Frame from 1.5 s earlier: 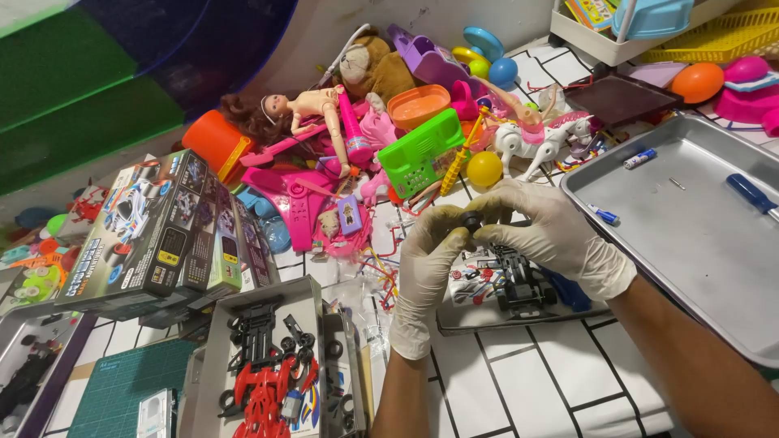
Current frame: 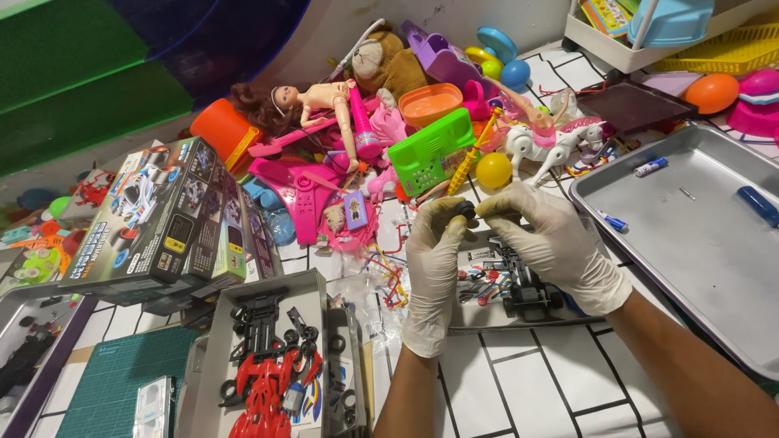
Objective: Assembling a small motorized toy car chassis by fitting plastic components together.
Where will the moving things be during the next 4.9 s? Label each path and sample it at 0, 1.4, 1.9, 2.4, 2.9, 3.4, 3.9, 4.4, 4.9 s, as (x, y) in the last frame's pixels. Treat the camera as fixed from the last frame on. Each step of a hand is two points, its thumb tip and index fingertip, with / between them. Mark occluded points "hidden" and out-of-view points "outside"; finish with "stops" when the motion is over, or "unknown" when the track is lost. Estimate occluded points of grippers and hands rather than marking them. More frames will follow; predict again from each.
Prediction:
small black wheel with axle: (465, 212) (471, 213) (473, 214) (475, 213) (471, 211) (474, 230) (472, 223) stops
left hand: (463, 216)/(458, 202) (476, 221)/(462, 211) (477, 222)/(464, 212) (480, 222)/(470, 214) (476, 220)/(459, 208) (475, 223)/(477, 213) (470, 220)/(471, 204) stops
right hand: (487, 216)/(481, 211) (496, 209)/(486, 212) (498, 211)/(489, 210) (494, 212)/(489, 217) (493, 215)/(492, 196) (498, 221)/(491, 223) (497, 212)/(488, 215) (492, 217)/(487, 225) (487, 217)/(480, 216)

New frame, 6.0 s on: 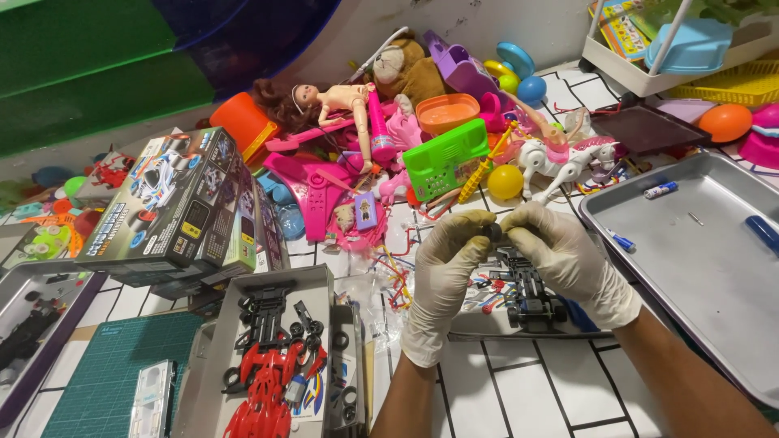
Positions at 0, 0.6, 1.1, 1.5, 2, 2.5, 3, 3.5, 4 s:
small black wheel with axle: (492, 231) (457, 269) (476, 242) (492, 221) (507, 208) (494, 214) (493, 219) (493, 223) (487, 220)
left hand: (492, 237)/(484, 214) (415, 216)/(468, 187) (417, 220)/(486, 190) (466, 220)/(477, 194) (501, 236)/(503, 200) (496, 230)/(485, 201) (483, 221)/(475, 199) (495, 229)/(483, 204) (494, 227)/(480, 208)
right hand: (513, 232)/(507, 232) (474, 268)/(467, 267) (467, 280)/(459, 281) (508, 220)/(498, 221) (522, 207)/(516, 209) (505, 218)/(504, 216) (501, 218)/(495, 219) (496, 221)/(491, 220) (492, 217)/(480, 200)

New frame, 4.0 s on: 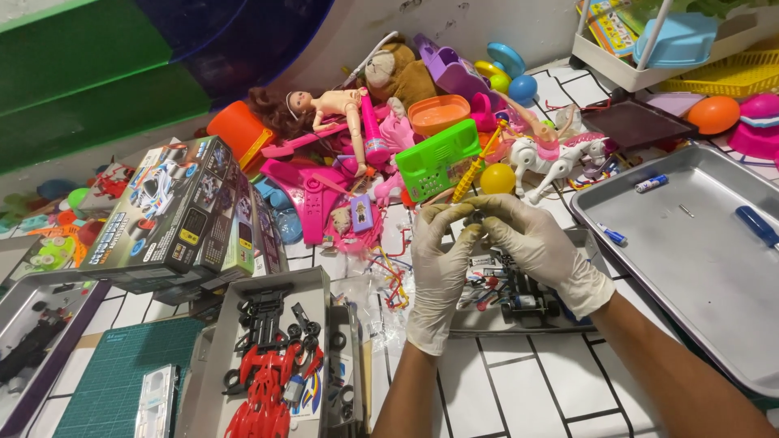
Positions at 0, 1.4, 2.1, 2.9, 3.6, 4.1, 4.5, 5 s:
small black wheel with axle: (475, 218) (673, 200) hidden hidden hidden hidden hidden hidden
left hand: (481, 224)/(468, 206) (489, 242)/(491, 236) (508, 267)/(503, 244) stops
right hand: (480, 214)/(469, 199) (661, 208)/(661, 201) (752, 383)/(727, 374) outside/(754, 395) (752, 354)/(770, 386) (749, 358)/(757, 388) (717, 382)/(720, 372) (730, 373)/(748, 386)

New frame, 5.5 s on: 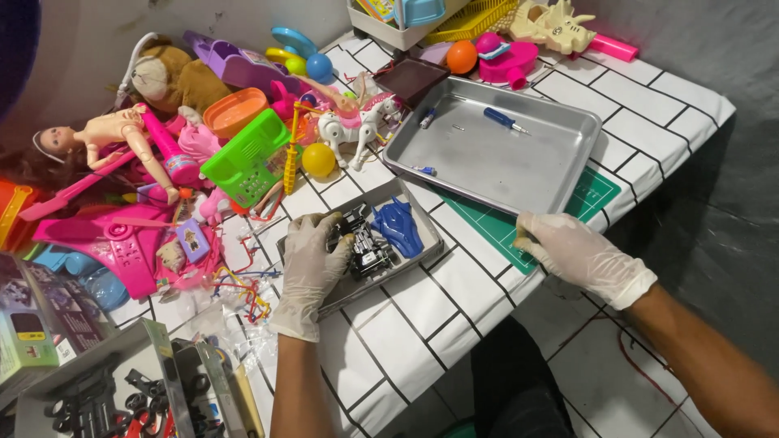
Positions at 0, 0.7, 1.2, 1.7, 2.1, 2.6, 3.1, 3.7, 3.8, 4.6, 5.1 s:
small black wheel with axle: hidden hidden hidden hidden (391, 260) (362, 231) (335, 218) (283, 223) (282, 227) (262, 227) (271, 231)
left hand: (350, 239)/(340, 217) (350, 240)/(341, 220) (348, 238)/(339, 218) (416, 254)/(418, 246) (394, 236)/(401, 237) (375, 242)/(364, 201) (341, 224)/(331, 199) (291, 229)/(282, 213) (286, 235)/(280, 219) (265, 230)/(265, 213) (276, 229)/(271, 210)
right hand: (518, 245)/(522, 235) (514, 250)/(524, 250) (517, 246)/(520, 236) (410, 246)/(409, 247) (381, 249)/(381, 255) (381, 232)/(379, 233) (353, 214)/(351, 214) (337, 205)/(334, 193) (353, 210)/(350, 203) (347, 231)/(346, 231) (344, 229)/(348, 224)

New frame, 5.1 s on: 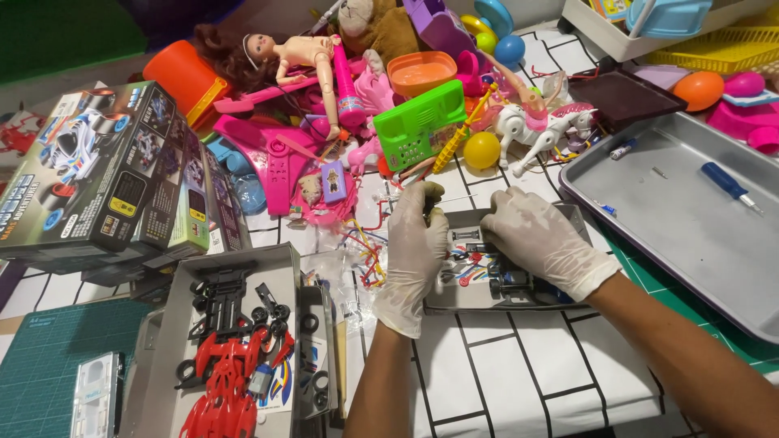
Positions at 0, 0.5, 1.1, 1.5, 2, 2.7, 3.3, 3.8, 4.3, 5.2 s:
small black wheel with axle: (430, 209) (422, 203) (418, 202) (414, 202) (414, 201) hidden hidden hidden hidden hidden
black toy car chassis: (511, 268) (505, 275) hidden hidden hidden (524, 252) (524, 255) (523, 257) (525, 256) (525, 270)
shallow gray cardboard box tray: (508, 259) (508, 259) (508, 259) (508, 259) (508, 259) (525, 257) (526, 257) (522, 256) (526, 256) (526, 272)
left hand: (434, 209)/(440, 189) (429, 203)/(430, 185) (424, 203)/(425, 183) (421, 203)/(423, 184) (420, 205)/(423, 185) (454, 221)/(458, 207) (467, 232)/(469, 216) (474, 238)/(477, 223) (467, 225)/(469, 207) (467, 234)/(474, 216)
right hand: (488, 233)/(493, 229) (476, 223)/(480, 223) (480, 222)/(483, 227) (481, 222)/(486, 225) (483, 224)/(487, 226) (542, 222)/(548, 217) (539, 227)/(537, 217) (526, 232)/(528, 216) (531, 230)/(526, 215) (541, 236)/(534, 221)

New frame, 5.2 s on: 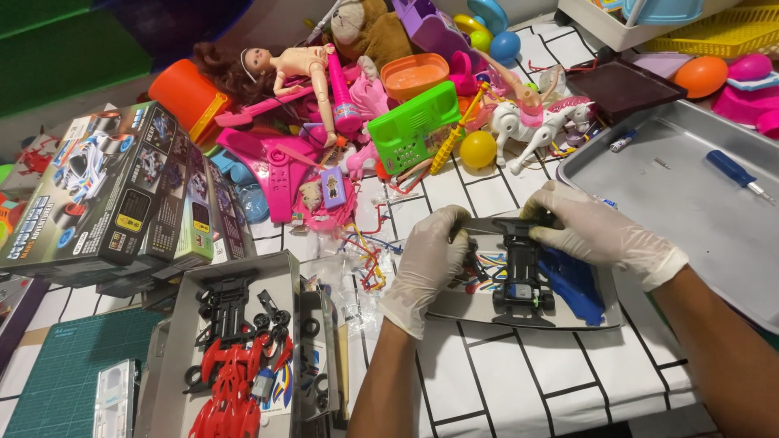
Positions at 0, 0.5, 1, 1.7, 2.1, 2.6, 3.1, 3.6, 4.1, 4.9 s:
small black wheel with axle: hidden (456, 223) (454, 224) (459, 224) (473, 224) stops
black toy car chassis: (521, 270) (527, 255) (524, 252) (523, 251) stops
left hand: (459, 236)/(466, 218) (464, 228)/(473, 212) (464, 228)/(471, 211) (468, 230)/(476, 214) (492, 238)/(484, 204) (493, 239)/(489, 204) (491, 236)/(488, 204) (493, 234)/(487, 201) stops
right hand: (535, 236)/(528, 220) (542, 208)/(535, 202) (539, 205)/(534, 198) (539, 203)/(536, 196) (522, 209)/(525, 193) (519, 210)/(522, 195) (516, 211)/(521, 195) (517, 205)/(522, 191) (521, 202)/(525, 190) (523, 201)/(527, 190)

